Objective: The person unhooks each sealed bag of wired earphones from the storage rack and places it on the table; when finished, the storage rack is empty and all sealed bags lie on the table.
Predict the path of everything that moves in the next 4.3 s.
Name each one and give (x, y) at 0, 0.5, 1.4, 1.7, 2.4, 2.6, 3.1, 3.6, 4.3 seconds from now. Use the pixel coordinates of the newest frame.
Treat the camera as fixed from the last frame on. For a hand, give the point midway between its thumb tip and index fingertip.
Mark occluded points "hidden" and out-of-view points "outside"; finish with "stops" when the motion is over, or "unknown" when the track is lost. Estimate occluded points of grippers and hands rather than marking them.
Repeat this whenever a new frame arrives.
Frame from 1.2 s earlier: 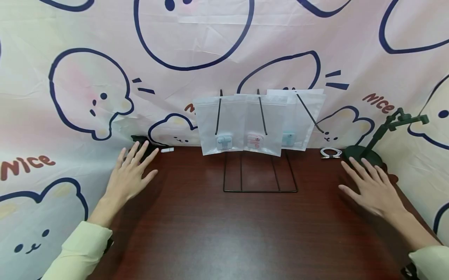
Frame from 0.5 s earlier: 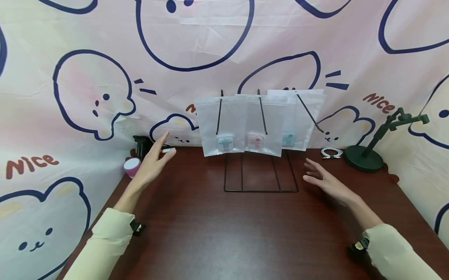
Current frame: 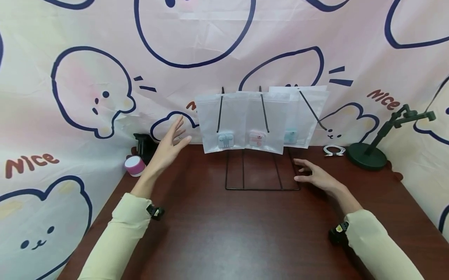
sealed bag of blue earphones: (222, 123) (222, 123) (222, 129) (222, 135) (220, 151) (220, 156) (218, 168) (201, 177) (202, 173)
left hand: (181, 126) (193, 109) (196, 106) (196, 110) (191, 124) (190, 127) (184, 139) (169, 144) (173, 143)

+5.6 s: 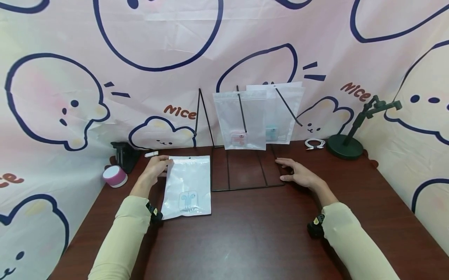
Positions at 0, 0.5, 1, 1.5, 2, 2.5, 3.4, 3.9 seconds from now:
sealed bag of pink earphones: (241, 120) (241, 120) (241, 120) (241, 120) (241, 120) (241, 120) (242, 134) (242, 150)
left hand: (167, 159) (165, 153) (167, 144) (185, 134) (205, 118) (212, 109) (219, 115) (217, 129)

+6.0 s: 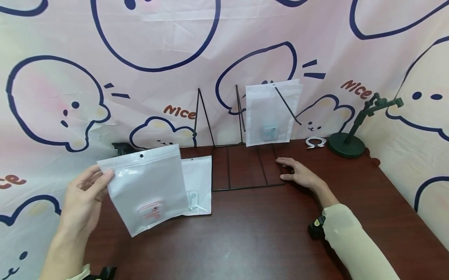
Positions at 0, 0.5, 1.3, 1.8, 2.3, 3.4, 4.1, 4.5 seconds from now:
sealed bag of pink earphones: (147, 189) (109, 198) (129, 186) (145, 186) (152, 188) (146, 190) stops
left hand: (109, 168) (69, 173) (108, 149) (132, 149) (139, 153) (191, 151) (204, 166) (208, 168)

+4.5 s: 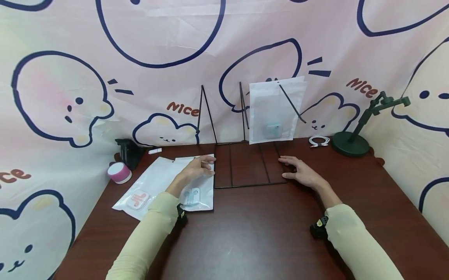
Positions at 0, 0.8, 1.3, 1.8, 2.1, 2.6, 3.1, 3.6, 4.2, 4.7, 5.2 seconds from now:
sealed bag of green earphones: (275, 111) (275, 111) (275, 112) (280, 120) (285, 130) (291, 147) (302, 165) (321, 170) (322, 168) (316, 175) (314, 177)
right hand: (276, 166) (302, 106) (297, 94) (299, 98) (306, 109) (319, 128) (330, 137) (345, 141) (340, 132) (330, 141) (327, 146)

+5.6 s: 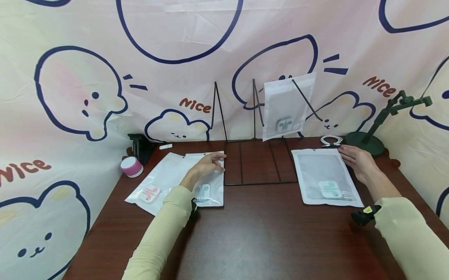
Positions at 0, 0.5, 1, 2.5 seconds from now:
sealed bag of black earphones: (287, 107) (287, 107) (287, 107) (295, 118)
right hand: (339, 145) (337, 134) (327, 103) (312, 93)

